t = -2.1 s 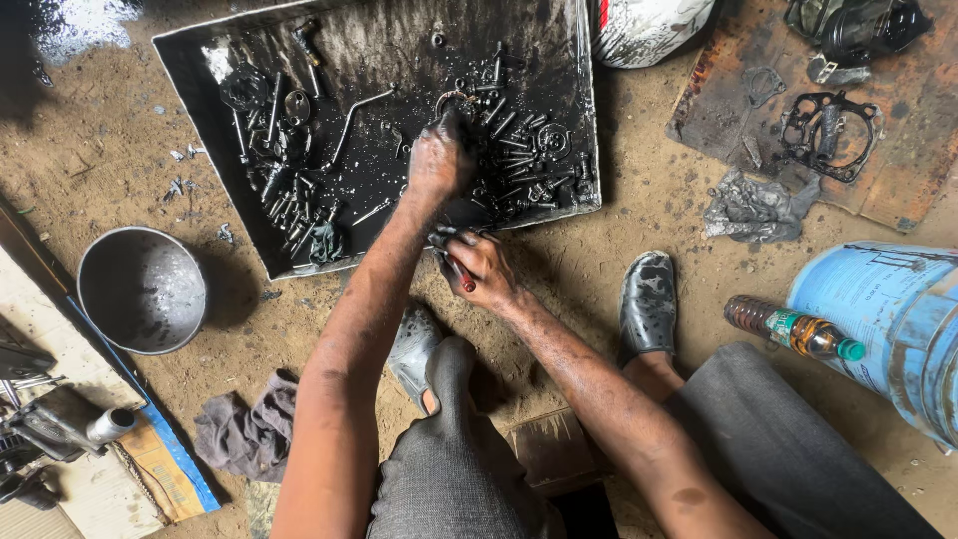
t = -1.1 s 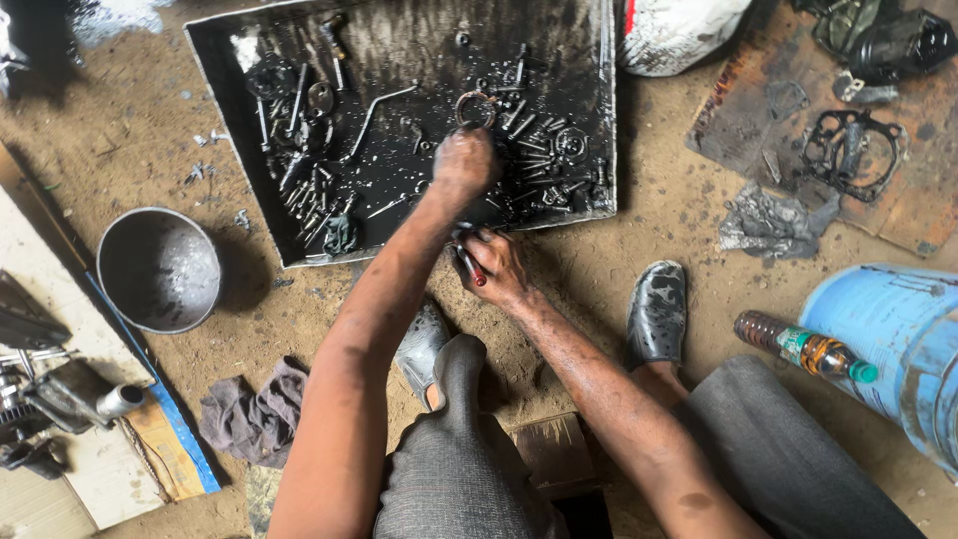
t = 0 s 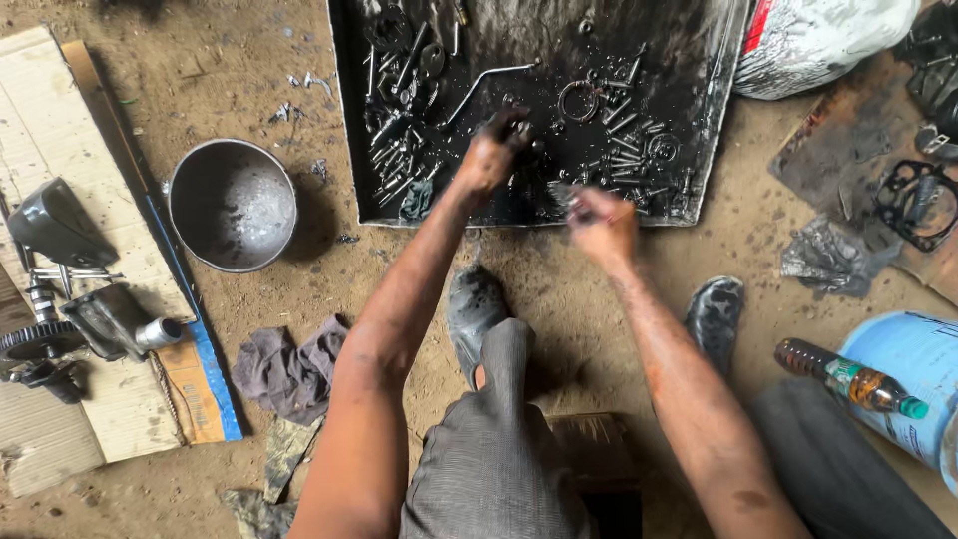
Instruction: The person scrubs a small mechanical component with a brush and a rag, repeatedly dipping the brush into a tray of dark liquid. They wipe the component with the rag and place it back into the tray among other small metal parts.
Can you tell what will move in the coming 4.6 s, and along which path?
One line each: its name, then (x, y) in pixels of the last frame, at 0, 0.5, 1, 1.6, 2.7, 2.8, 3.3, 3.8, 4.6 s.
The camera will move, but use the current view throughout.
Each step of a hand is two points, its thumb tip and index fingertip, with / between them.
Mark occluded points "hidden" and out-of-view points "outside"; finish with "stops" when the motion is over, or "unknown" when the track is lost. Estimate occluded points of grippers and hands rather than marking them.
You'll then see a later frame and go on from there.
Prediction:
red-handled paintbrush: (578, 208) (564, 178) (568, 205) (582, 181) (596, 189) (606, 193) (556, 253) (556, 260) (549, 263)
handful of oily bolts: (513, 132) (495, 159) (485, 164) (495, 181) (395, 70) (372, 36) hidden hidden hidden
left hand: (521, 139)/(523, 115) (517, 172)/(527, 146) (483, 157)/(492, 139) (485, 172)/(497, 165) (412, 81)/(393, 61) (381, 47)/(384, 32) (558, 176)/(559, 167) (599, 159)/(596, 162) (596, 180)/(617, 151)
right hand: (571, 211)/(567, 185) (549, 181)/(552, 155) (565, 210)/(550, 193) (567, 176)/(560, 166) (581, 189)/(586, 167) (587, 190)/(595, 169) (549, 249)/(544, 226) (547, 252)/(550, 244) (548, 254)/(542, 236)

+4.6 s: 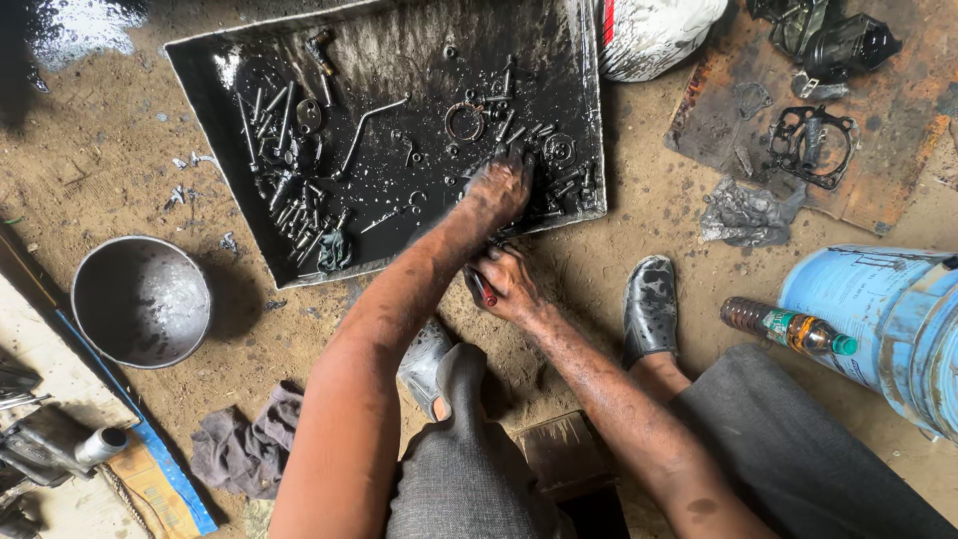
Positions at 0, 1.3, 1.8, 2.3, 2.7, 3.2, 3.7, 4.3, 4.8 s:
red-handled paintbrush: (479, 283) (484, 216) (465, 203) (473, 229) (457, 240) (495, 222) (468, 219) (492, 226) (495, 215)
handful of steel bolts: (515, 162) (406, 210) (408, 211) (408, 223) (414, 226) (414, 212) (412, 227) (400, 226) (420, 211)
left hand: (512, 187)/(525, 154) (414, 217)/(416, 203) (415, 225)/(417, 207) (403, 207)/(419, 201) (411, 214)/(423, 209) (420, 219)/(420, 203) (422, 230)/(423, 208) (413, 227)/(414, 217) (432, 227)/(421, 209)
right hand: (477, 274)/(465, 259) (466, 219)/(461, 202) (452, 207)/(442, 186) (459, 225)/(446, 213) (442, 233)/(432, 215) (474, 223)/(464, 210) (450, 218)/(440, 195) (476, 225)/(473, 211) (476, 225)/(472, 203)

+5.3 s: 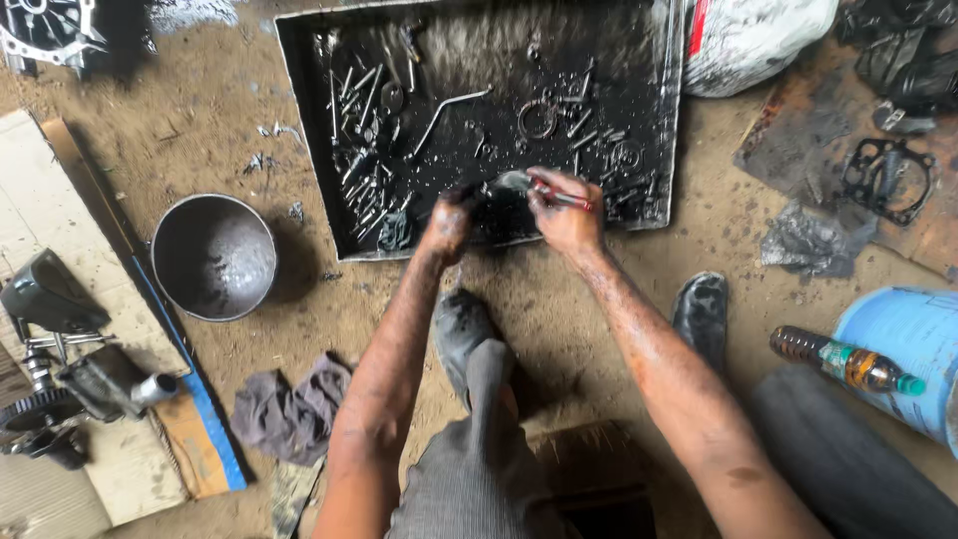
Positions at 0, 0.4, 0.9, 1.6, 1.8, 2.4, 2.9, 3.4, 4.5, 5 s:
red-handled paintbrush: (543, 189) (512, 242) (516, 266) (528, 251) (526, 253) (540, 227) (587, 184) (581, 154) (547, 204) (493, 262)
handful of steel bolts: (467, 198) (321, 81) (338, 56) (338, 56) (338, 56) (338, 56) (338, 56) hidden hidden hidden
small bunch of metal bolts: (579, 123) (579, 123) (583, 107) (589, 85) (579, 99) (534, 107) (522, 141) (488, 140) (348, 103) hidden
left hand: (475, 193)/(483, 180) (353, 97)/(333, 53) (566, 138)/(566, 133) (563, 122)/(575, 94) (552, 134)/(572, 110) (537, 130)/(534, 120) (525, 157)/(533, 140) (480, 158)/(487, 138) (355, 119)/(357, 118) (532, 166)/(536, 166)
right hand: (526, 191)/(527, 167) (504, 235)/(497, 211) (511, 238)/(499, 225) (528, 240)/(519, 213) (531, 246)/(519, 214) (534, 223)/(532, 204) (565, 176)/(571, 157) (554, 154)/(556, 130) (537, 201)/(538, 180) (496, 249)/(495, 227)

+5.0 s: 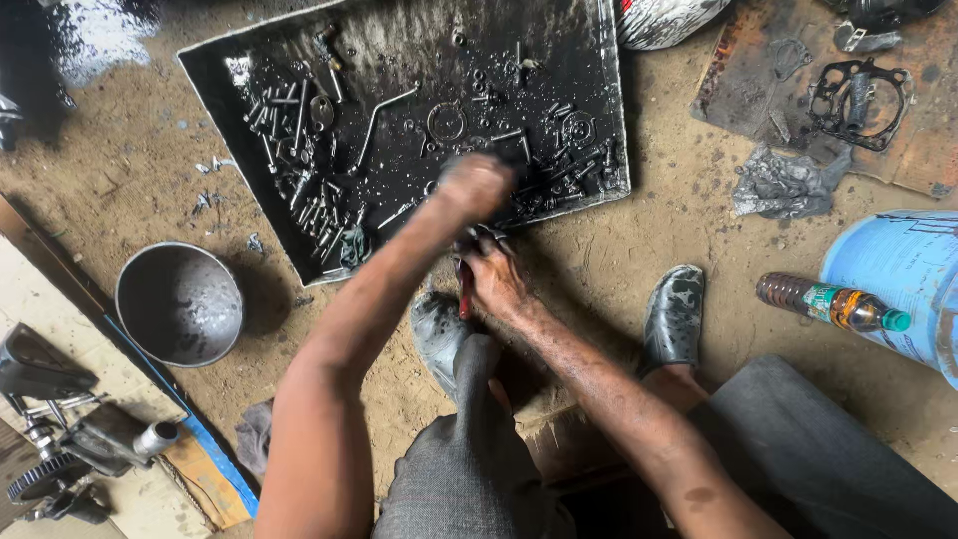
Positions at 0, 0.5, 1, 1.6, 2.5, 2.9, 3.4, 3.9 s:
red-handled paintbrush: (464, 284) (474, 279) (484, 216) (481, 225) (486, 200) (493, 219) (486, 204) (498, 206)
handful of small greasy fasteners: hidden (487, 155) (428, 187) (416, 201) (421, 183) (418, 188) (413, 183) (431, 219)
left hand: (486, 179)/(492, 178) (502, 167)/(508, 156) (424, 176)/(438, 161) (406, 188)/(419, 173) (401, 178)/(419, 164) (375, 171)/(414, 152) (384, 169)/(418, 156) (447, 226)/(435, 215)
right hand: (465, 271)/(459, 250) (476, 268)/(470, 246) (473, 209)/(470, 184) (481, 221)/(468, 198) (478, 212)/(474, 191) (474, 221)/(468, 201) (462, 210)/(454, 185) (483, 212)/(481, 189)

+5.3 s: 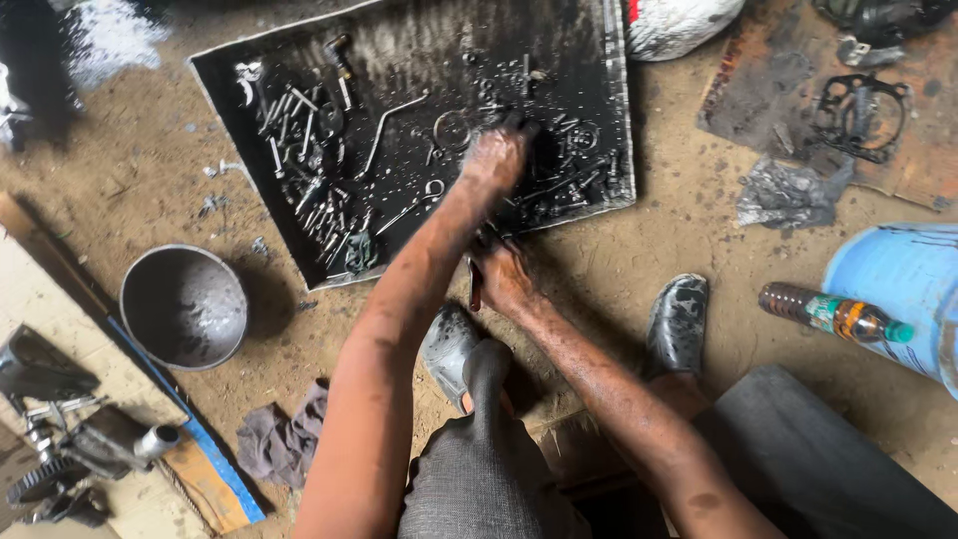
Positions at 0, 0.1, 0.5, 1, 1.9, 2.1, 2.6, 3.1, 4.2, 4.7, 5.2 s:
red-handled paintbrush: (474, 280) (477, 279) (476, 284) (476, 244) (490, 244) (507, 218) (499, 203) (486, 227) (472, 262) (486, 255) (488, 213)
handful of short bolts and nuts: (518, 135) (508, 136) (534, 158) (443, 160) (422, 208) (433, 195) (428, 202) (441, 207) hidden hidden hidden
handful of nuts and washers: hidden hidden hidden hidden hidden hidden hidden hidden (496, 94) (480, 88) (435, 203)
left hand: (513, 145)/(526, 133) (511, 140)/(528, 126) (535, 166)/(545, 157) (457, 159)/(461, 136) (401, 197)/(409, 178) (424, 192)/(432, 176) (423, 196)/(433, 178) (443, 214)/(455, 182) (490, 107)/(480, 79) (497, 94)/(482, 74) (442, 202)/(445, 186)
right hand: (479, 271)/(465, 246) (479, 276)/(466, 242) (480, 272)/(465, 242) (483, 251)/(471, 229) (485, 240)/(473, 221) (492, 222)/(481, 207) (489, 210)/(475, 199) (477, 224)/(466, 207) (475, 257)/(462, 234) (486, 254)/(471, 230) (483, 219)/(477, 194)

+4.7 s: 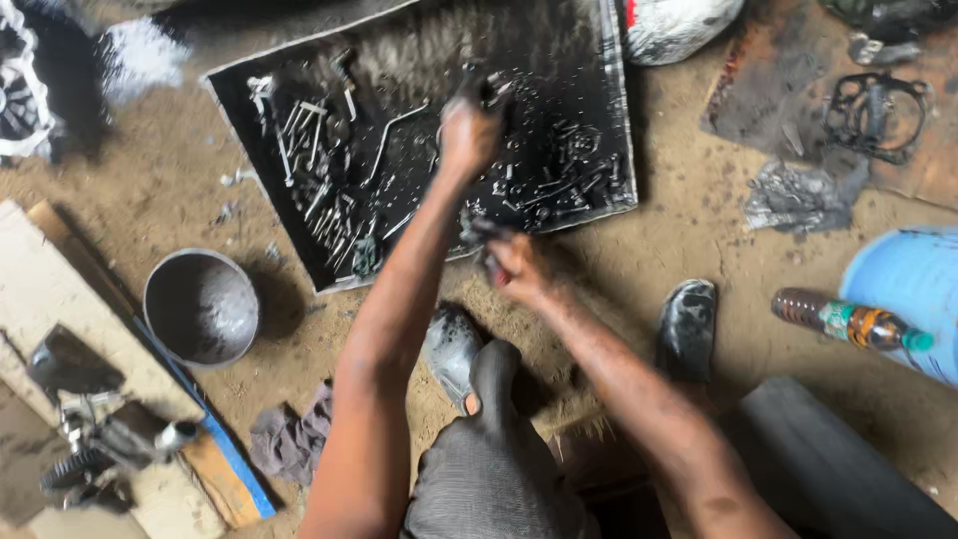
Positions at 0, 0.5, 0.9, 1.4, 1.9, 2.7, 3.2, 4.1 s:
red-handled paintbrush: (488, 258) (489, 216) (495, 210) (502, 227) (514, 214) (498, 212) (507, 209) (464, 235)
handful of nuts and washers: (485, 93) (440, 206) (430, 205) (439, 209) (435, 228) (430, 218) (429, 224) (438, 229)
left hand: (502, 99)/(488, 79) (447, 205)/(450, 190) (439, 207)/(440, 191) (447, 215)/(454, 192) (440, 228)/(444, 203) (447, 220)/(445, 199) (437, 226)/(439, 205) (426, 205)/(448, 203)
right hand: (489, 257)/(474, 233) (484, 222)/(478, 198) (485, 214)/(482, 192) (492, 230)/(482, 211) (485, 212)/(475, 193) (479, 220)/(473, 201) (489, 213)/(481, 193) (459, 222)/(450, 204)

